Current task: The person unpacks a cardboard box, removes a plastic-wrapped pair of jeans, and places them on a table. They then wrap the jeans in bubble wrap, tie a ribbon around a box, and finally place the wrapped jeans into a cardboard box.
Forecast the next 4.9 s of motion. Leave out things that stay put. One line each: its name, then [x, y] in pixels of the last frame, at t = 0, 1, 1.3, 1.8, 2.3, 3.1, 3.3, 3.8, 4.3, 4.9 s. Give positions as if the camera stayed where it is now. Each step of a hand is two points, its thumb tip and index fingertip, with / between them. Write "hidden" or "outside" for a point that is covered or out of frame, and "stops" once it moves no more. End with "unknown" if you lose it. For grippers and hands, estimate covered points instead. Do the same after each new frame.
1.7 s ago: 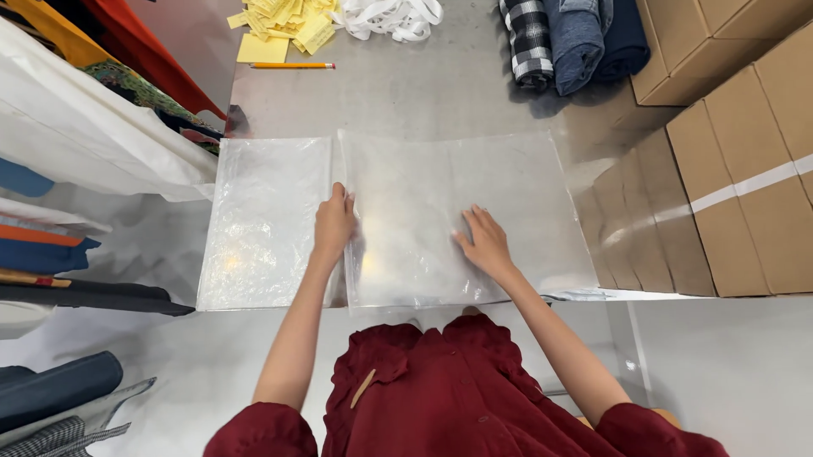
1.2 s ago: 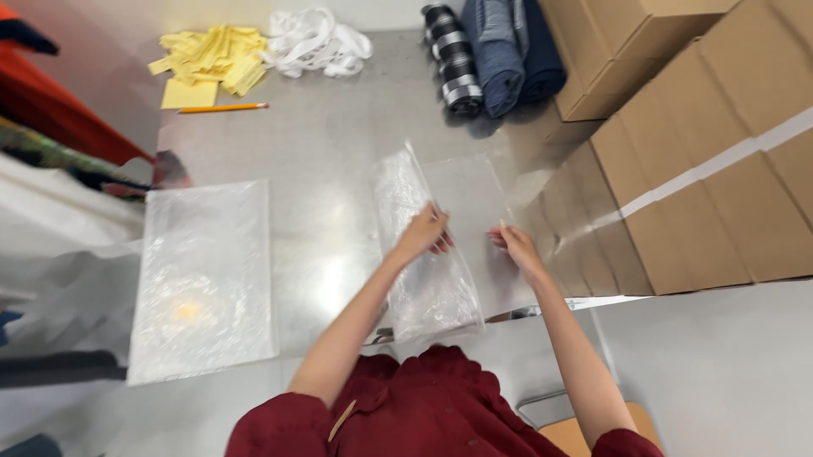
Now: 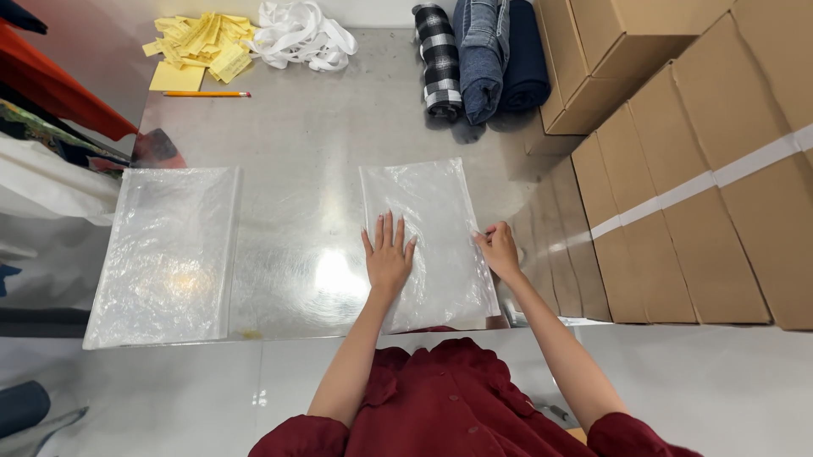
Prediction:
clear plastic bag: [429, 244] [374, 249] [246, 241] [168, 254] [162, 255] [154, 255] stops
left hand: [416, 237]/[402, 220] [324, 239]/[325, 240] [182, 231]/[179, 225] [128, 251]/[120, 254] [117, 233]/[108, 217] [153, 224]/[142, 208] [193, 213]/[191, 190] [166, 196]/[157, 181] [150, 258]/[145, 235] [142, 227]/[156, 217]
right hand: [474, 235]/[489, 233] [423, 234]/[422, 232] [323, 229]/[325, 225] [232, 240]/[238, 247] [238, 243]/[247, 256] [188, 221]/[212, 194] [190, 221]/[214, 193] [192, 220]/[213, 190] [139, 283]/[133, 252] [254, 226]/[252, 215]

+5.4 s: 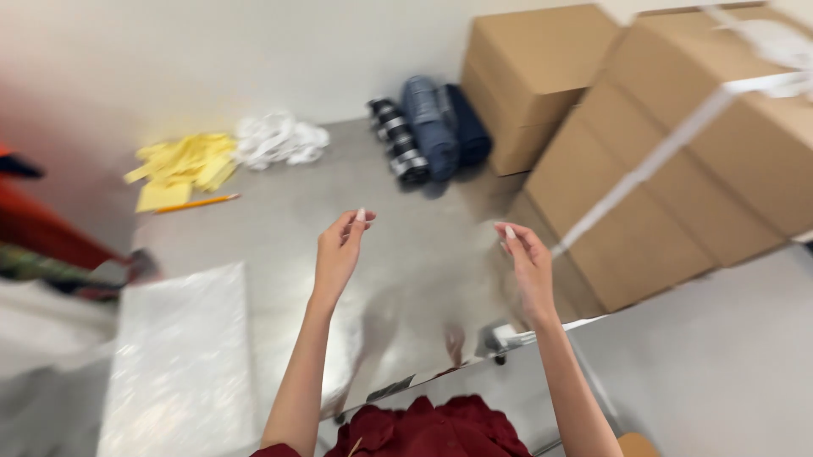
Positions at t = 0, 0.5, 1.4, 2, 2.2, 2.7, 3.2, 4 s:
flat brown cardboard box: [730, 89] [730, 89] [781, 120] [709, 143] [639, 128] [390, 207] [374, 277] [386, 270]
yellow paper note: hidden outside outside outside outside outside outside [440, 270]
left hand: [361, 213]/[375, 214] [533, 142]/[542, 151] [635, 124]/[609, 146] [647, 104]/[586, 136] [562, 120]/[536, 135] [351, 249]/[327, 273] [348, 329]/[328, 372] [318, 341]/[337, 336]
right hand: [510, 233]/[499, 224] [704, 175]/[754, 152] [669, 145]/[685, 132] [632, 200]/[632, 181] [571, 213]/[570, 192] [410, 311]/[394, 291] [401, 350]/[391, 348] [454, 248]/[442, 234]

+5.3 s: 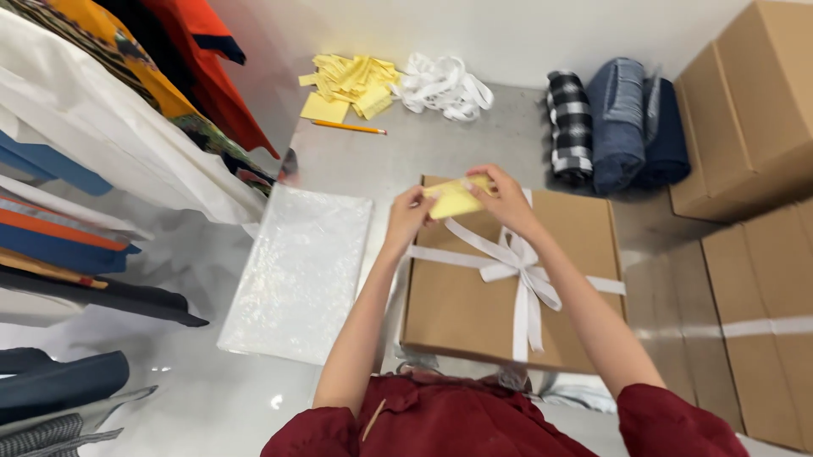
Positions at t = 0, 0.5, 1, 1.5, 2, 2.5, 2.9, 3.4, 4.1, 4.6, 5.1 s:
yellow paper note: [455, 197] [357, 72] stops
left hand: [435, 197]/[435, 199] [350, 88]/[344, 95] [395, 129]/[400, 132] [485, 236]/[480, 231] [499, 270]/[497, 254] [499, 265]/[496, 265] [419, 240]/[415, 235] [517, 275]/[513, 261] [500, 276]/[496, 276] [442, 242]/[433, 230] [521, 288]/[512, 284]
right hand: [467, 186]/[466, 170] [452, 181]/[450, 175] [490, 172]/[486, 163] [535, 262]/[537, 247] [534, 276]/[538, 260] [522, 294]/[534, 284] [636, 265]/[643, 262] [540, 291]/[537, 276] [544, 273]/[543, 270] [612, 265]/[630, 253] [537, 242]/[531, 242]

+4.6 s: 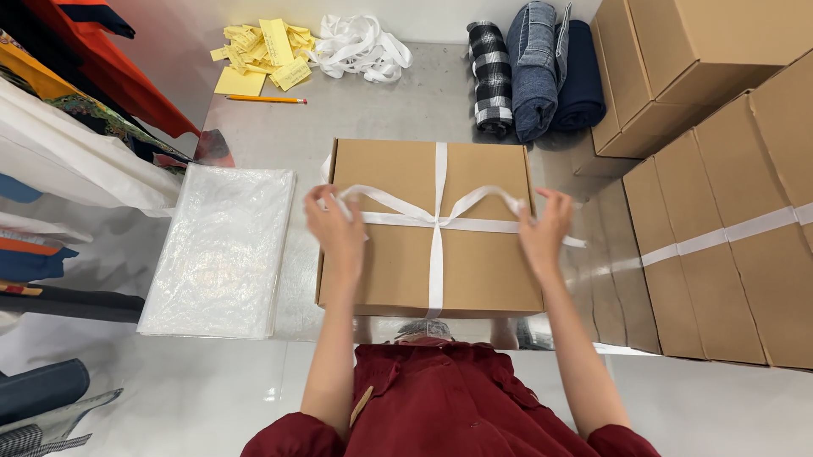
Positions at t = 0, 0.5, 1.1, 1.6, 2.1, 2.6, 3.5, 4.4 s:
white ribbon: [438, 221] [441, 221] [467, 215] [435, 213] [430, 260] [435, 309] [456, 309] [439, 330]
left hand: [349, 201]/[334, 189] [440, 241]/[431, 238] [384, 208]/[381, 210] [341, 202]/[338, 211] [316, 257]/[318, 258] [319, 318]/[328, 312] [425, 325]/[417, 321] [443, 309]/[448, 312]
right hand: [523, 207]/[536, 193] [448, 192]/[444, 193] [573, 192]/[568, 191] [516, 211]/[521, 225] [538, 253]/[537, 266] [534, 344]/[537, 342] [501, 351]/[515, 351] [435, 395]/[431, 381]

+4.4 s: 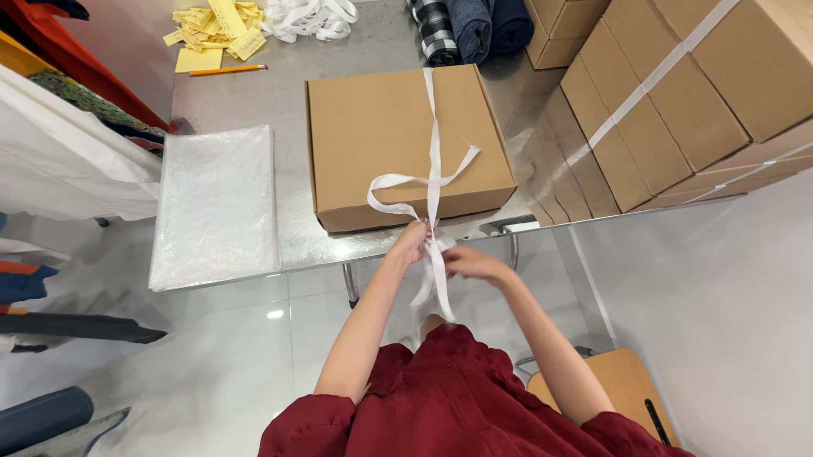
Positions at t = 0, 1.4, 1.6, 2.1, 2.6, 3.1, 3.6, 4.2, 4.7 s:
white ribbon: [432, 231] [434, 252] [429, 264] [423, 278] [359, 244] [389, 228] [386, 237] [362, 237] [400, 257]
left hand: [432, 222]/[437, 224] [426, 218]/[450, 242] [452, 231]/[457, 248] [419, 277]/[402, 294] [330, 224]/[353, 233] [384, 215]/[393, 225] [391, 202]/[398, 228] [356, 220]/[358, 225] [410, 245]/[417, 254]
right hand: [439, 269]/[433, 267] [432, 254]/[435, 247] [424, 279]/[426, 275] [402, 256]/[406, 212] [374, 258]/[388, 288] [404, 211]/[405, 215] [388, 215]/[393, 212] [405, 247]/[401, 240] [405, 256]/[402, 256]

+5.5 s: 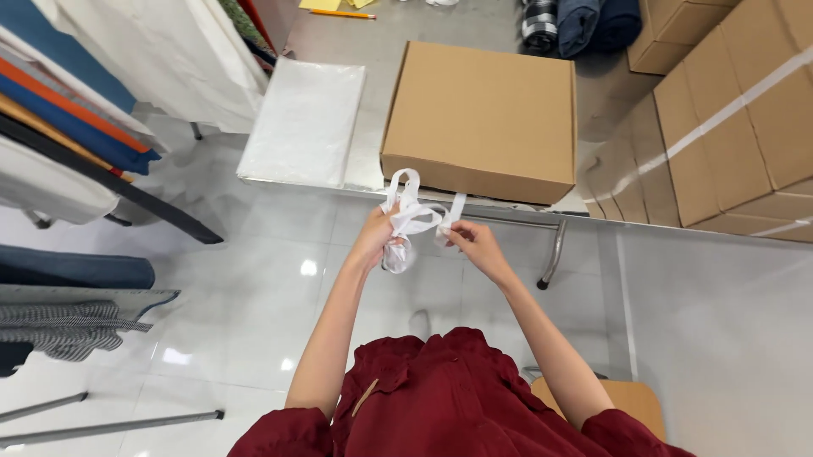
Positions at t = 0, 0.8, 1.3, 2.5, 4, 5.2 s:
white ribbon: [406, 223] [452, 245] [451, 253] [368, 84] outside outside
left hand: [404, 200]/[411, 211] [464, 239]/[457, 245] [456, 248]/[456, 249] [353, 89]/[371, 66] outside [397, 64]/[396, 64]
right hand: [444, 234]/[443, 235] [494, 207]/[489, 192] [455, 237]/[449, 239] [402, 113]/[399, 104] [415, 2]/outside [548, 24]/[554, 31]

